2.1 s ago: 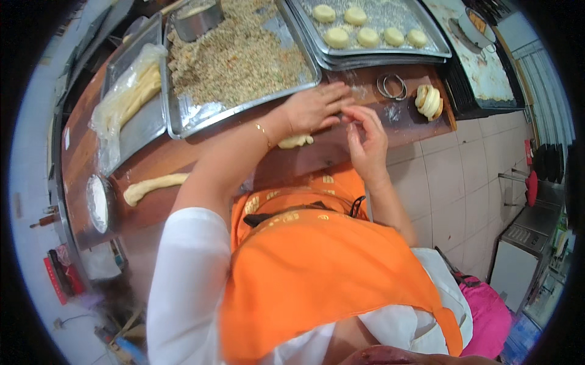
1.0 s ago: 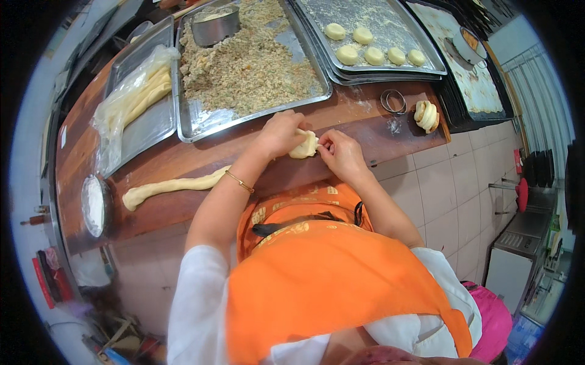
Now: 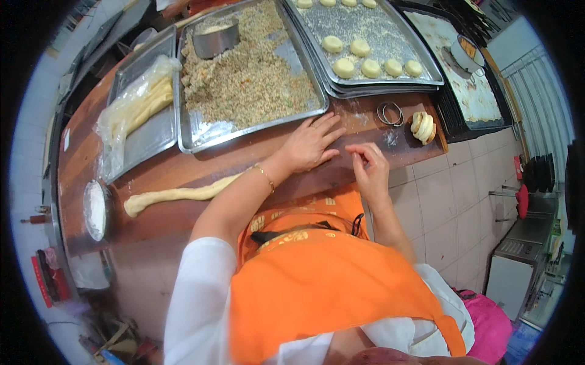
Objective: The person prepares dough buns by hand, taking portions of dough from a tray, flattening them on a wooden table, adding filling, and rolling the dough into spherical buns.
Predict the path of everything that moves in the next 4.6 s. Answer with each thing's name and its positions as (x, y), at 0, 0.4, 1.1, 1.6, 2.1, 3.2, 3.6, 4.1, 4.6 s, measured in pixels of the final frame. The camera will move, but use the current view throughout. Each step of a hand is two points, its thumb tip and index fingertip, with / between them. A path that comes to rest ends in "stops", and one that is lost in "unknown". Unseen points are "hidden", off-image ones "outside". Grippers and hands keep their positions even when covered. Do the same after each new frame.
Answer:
dough portion shaped into a bun: (304, 159) (306, 160) (249, 168) (256, 169) (251, 167) (256, 153) (260, 110) (248, 98) (250, 90)
left hand: (334, 151)/(340, 128) (302, 157)/(302, 141) (240, 159)/(253, 150) (246, 160)/(258, 152) (243, 159)/(251, 151) (250, 141)/(257, 137) (242, 105)/(252, 99) (245, 95)/(250, 92) (228, 86)/(246, 75)
right hand: (356, 153)/(350, 147) (309, 125)/(305, 120) (257, 92)/(264, 84) (274, 63)/(276, 74) (273, 63)/(278, 79) (286, 53)/(277, 67) (251, 84)/(250, 80) (255, 104)/(250, 93) (255, 95)/(254, 84)

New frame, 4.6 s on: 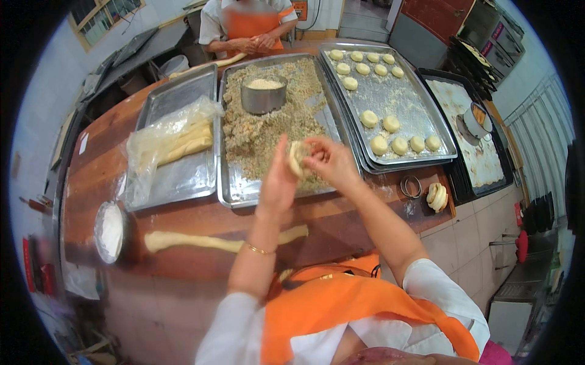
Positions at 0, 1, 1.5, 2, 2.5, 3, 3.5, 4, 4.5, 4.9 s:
dough portion shaped into a bun: (298, 158) (303, 169) (302, 181) (302, 194) (316, 198) (330, 199) (336, 195) (335, 200) stops
left hand: (278, 149)/(294, 141) (282, 159)/(296, 155) (283, 165)/(296, 162) (285, 175)/(298, 174) (298, 180)/(318, 169) (313, 188)/(331, 173) (314, 187)/(336, 181) (315, 190)/(339, 185) (317, 195)/(339, 188) (319, 194)/(336, 192)
right hand: (303, 164)/(304, 153) (312, 159)/(312, 143) (297, 188)/(291, 165) (299, 202)/(288, 170) (301, 214)/(298, 176) (312, 212)/(310, 167) (321, 196)/(313, 186) (337, 190)/(312, 182) (340, 197)/(308, 181) (341, 197)/(311, 173)

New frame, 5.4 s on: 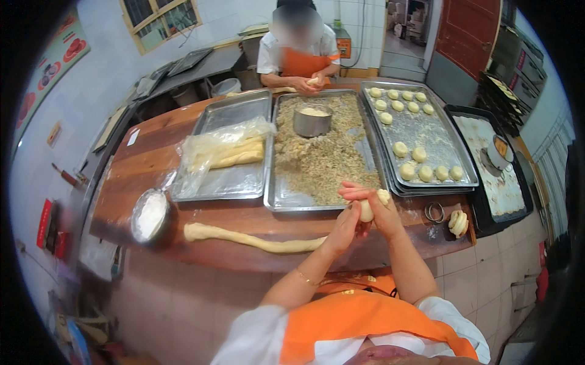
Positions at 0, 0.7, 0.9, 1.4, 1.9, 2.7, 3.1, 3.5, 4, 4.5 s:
dough portion shaped into a bun: (367, 209) (369, 213) (368, 209) (370, 209) (365, 212) (349, 207) (345, 209) (347, 211) (362, 227) (361, 235)
small dough scrap: hidden hidden hidden hidden hidden (368, 199) (366, 202) (363, 208) (374, 220) (381, 234)
left hand: (359, 204)/(369, 200) (368, 216)/(367, 201) (372, 214)/(369, 193) (368, 215)/(368, 201) (368, 216)/(360, 201) (338, 196)/(348, 192) (332, 194)/(348, 196) (334, 199)/(350, 204) (370, 230)/(372, 217) (367, 228)/(366, 213)
right hand: (372, 193)/(347, 193) (378, 193)/(349, 196) (379, 188)/(349, 194) (382, 183)/(352, 197) (376, 184)/(350, 196) (361, 204)/(362, 200) (359, 207)/(360, 202) (358, 212)/(357, 206) (369, 223)/(370, 216) (388, 235)/(389, 221)

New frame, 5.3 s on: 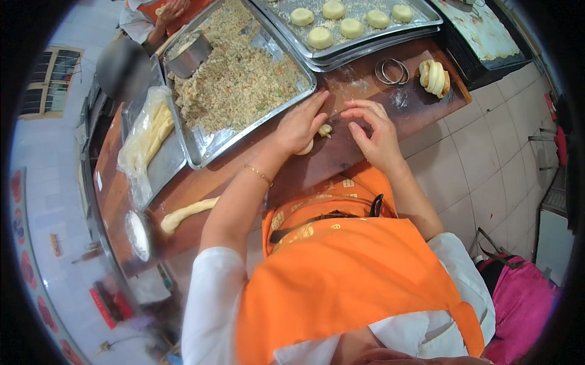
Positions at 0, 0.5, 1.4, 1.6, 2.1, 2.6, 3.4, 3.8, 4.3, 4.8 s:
dough portion shaped into a bun: (304, 146) (297, 132) (361, 5) stops
long dough rope: (207, 204) (207, 204) (207, 204) (207, 204) (222, 200) (212, 203) (213, 203) (212, 203) (214, 202) (204, 205)
torn dough portion: hidden hidden hidden hidden hidden hidden hidden (264, 150) (297, 146) hidden
left hand: (322, 114)/(323, 93) (302, 135)/(291, 121) (240, 141)/(243, 133) (240, 138)/(242, 131) (268, 186)/(256, 166) (258, 187)/(250, 177) (267, 173)/(265, 169) (267, 170)/(261, 161) (280, 154)/(276, 144) (219, 185)/(212, 172)
right hand: (353, 126)/(348, 116) (326, 135)/(321, 127) (360, 12)/outside outside (301, 141)/(294, 136) (275, 176)/(264, 161) (271, 173)/(274, 165) (254, 158)/(249, 161) (287, 150)/(290, 145) (272, 165)/(266, 159)

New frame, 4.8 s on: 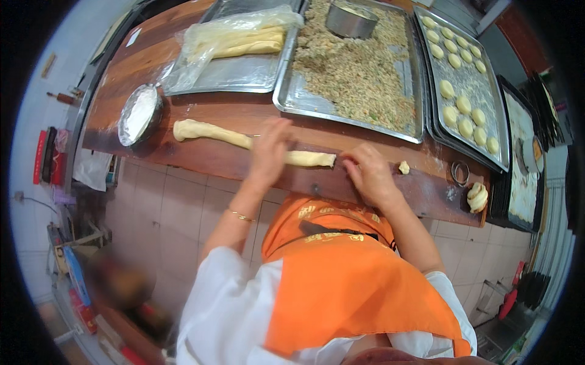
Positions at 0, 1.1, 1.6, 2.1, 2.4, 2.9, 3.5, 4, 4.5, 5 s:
long dough rope: (249, 143) (263, 153) (258, 155) (272, 157) (273, 158) (273, 158) (275, 157) (281, 158) stops
torn dough portion: hidden (371, 165) (371, 165) (364, 167) (367, 172) (389, 181) (395, 180) stops
left hand: (282, 139)/(288, 123) (187, 142)/(189, 127) (293, 171)/(294, 148) (344, 179)/(351, 163) (362, 167)/(363, 155) (385, 172)/(388, 163) (347, 174)/(354, 163) (366, 174)/(375, 154) (344, 169)/(354, 155) (356, 167)/(359, 159)
right hand: (348, 164)/(348, 156) (354, 187)/(346, 172) (350, 187)/(347, 172) (375, 185)/(377, 175) (407, 173)/(411, 159) (407, 174)/(412, 166) (357, 176)/(361, 161) (409, 182)/(410, 179) (348, 170)/(356, 151) (367, 170)/(371, 166)

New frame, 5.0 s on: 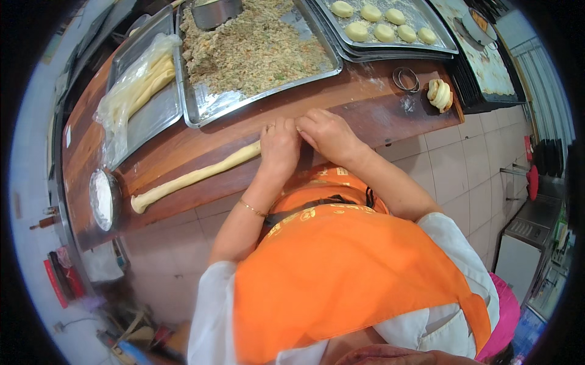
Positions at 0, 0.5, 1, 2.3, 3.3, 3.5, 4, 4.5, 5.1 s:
torn dough portion: (331, 125) (329, 125) (328, 124) (340, 137) (340, 133) (320, 123) (254, 135) (263, 132) (270, 131)
left hand: (294, 134)/(292, 125) (288, 140)/(288, 117) (299, 119)/(297, 97) (369, 114)/(375, 86) (332, 123)/(333, 114) (311, 121)/(311, 117) (252, 132)/(260, 114) (260, 124)/(271, 112) (260, 121)/(271, 111)
right hand: (301, 131)/(302, 125) (329, 122)/(330, 120) (330, 123)/(325, 103) (402, 94)/(397, 83) (334, 89)/(333, 83) (311, 69)/(312, 60) (271, 76)/(259, 54) (282, 26)/(277, 35) (271, 28)/(276, 41)

